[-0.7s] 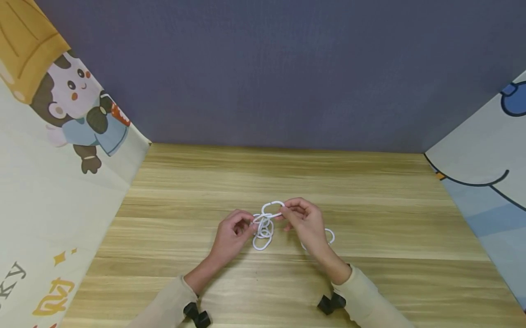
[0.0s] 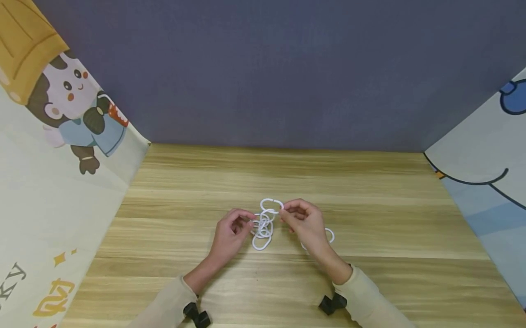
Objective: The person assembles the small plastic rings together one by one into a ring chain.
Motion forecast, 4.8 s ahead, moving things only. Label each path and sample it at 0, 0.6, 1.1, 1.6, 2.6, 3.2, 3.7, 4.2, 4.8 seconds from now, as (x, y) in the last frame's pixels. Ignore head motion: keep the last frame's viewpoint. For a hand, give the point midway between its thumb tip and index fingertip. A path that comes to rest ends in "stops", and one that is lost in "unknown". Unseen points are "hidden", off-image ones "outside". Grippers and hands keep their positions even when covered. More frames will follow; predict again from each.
white plastic ring: (272, 206) (272, 211) (269, 215) (265, 219) hidden hidden hidden hidden hidden
white plastic ring: hidden hidden hidden hidden (306, 243) (306, 243) (305, 244) (304, 232) (306, 221)
right hand: (284, 213) (284, 217) (281, 220) (282, 225) (314, 221) (306, 234) (304, 237) (312, 225) (313, 216)

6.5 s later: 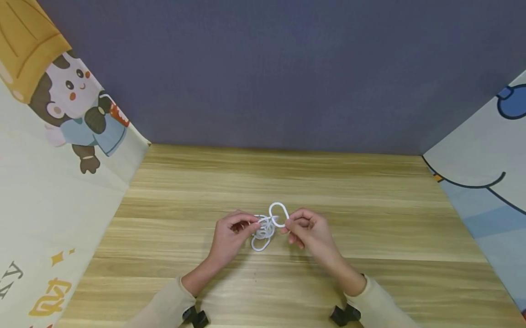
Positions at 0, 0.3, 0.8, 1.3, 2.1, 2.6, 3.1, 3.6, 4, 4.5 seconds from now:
white plastic ring: (279, 215) (278, 216) (281, 219) (281, 224) (280, 226) (277, 227) (277, 230) (272, 227) hidden hidden
right hand: (289, 225) (288, 226) (292, 223) (292, 223) (292, 225) (290, 226) (288, 227) (292, 225) (306, 217) (312, 216)

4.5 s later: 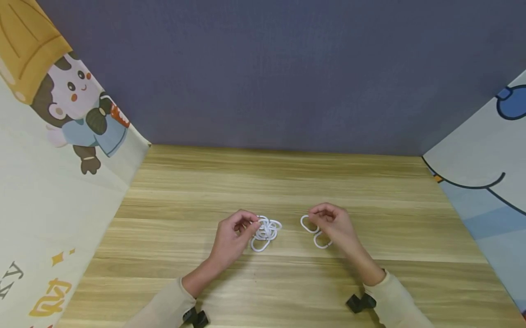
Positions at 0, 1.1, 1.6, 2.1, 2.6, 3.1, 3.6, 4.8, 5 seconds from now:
white plastic ring: (310, 224) (310, 221) (306, 221) (309, 213) (311, 210) (308, 212) (303, 210) (281, 223) (281, 224)
right hand: (313, 217) (312, 230) (312, 230) (315, 219) (322, 212) (318, 214) (314, 217) (290, 230) (291, 231)

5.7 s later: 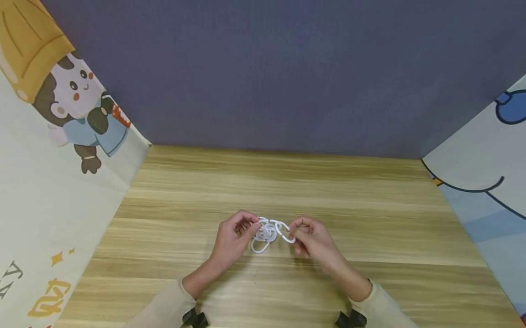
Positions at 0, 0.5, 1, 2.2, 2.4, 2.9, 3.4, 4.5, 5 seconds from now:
left hand: (261, 225) (263, 228) (267, 229) (273, 234) (270, 233) stops
right hand: (293, 235) (293, 227) (294, 227) (289, 233) (292, 232) (309, 224) (323, 227) (323, 239) (328, 234)

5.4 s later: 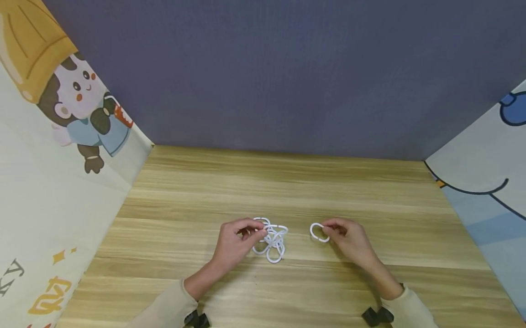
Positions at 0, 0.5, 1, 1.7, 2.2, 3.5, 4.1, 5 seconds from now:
white plastic ring: (320, 232) (316, 218) (311, 218) (296, 224) (291, 225) (297, 228) (299, 231) (310, 222)
left hand: (268, 233) (270, 228) (270, 229) (273, 232) (274, 233) (271, 230) (275, 237) (252, 227)
right hand: (326, 230) (325, 222) (320, 223) (305, 229) (299, 232) (302, 225) (305, 227) (317, 218)

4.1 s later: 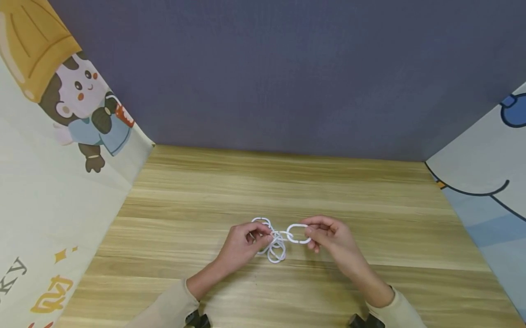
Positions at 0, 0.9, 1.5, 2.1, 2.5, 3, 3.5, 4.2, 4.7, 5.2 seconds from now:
white plastic ring chain: (274, 241) (278, 238) (278, 238) (277, 238) (278, 238) (280, 234) (281, 222) (277, 201) stops
white plastic ring: (299, 233) (311, 225) (317, 223) (318, 223) (322, 220) (331, 213) (343, 203) (349, 202) (342, 206) (342, 206)
left hand: (275, 238) (252, 228) (252, 228) (240, 242) (239, 228) (227, 209) (211, 196) (197, 185) (199, 189) (203, 193)
right hand: (306, 229) (318, 220) (324, 219) (325, 218) (329, 215) (339, 207) (352, 196) (358, 199) (352, 203) (351, 204)

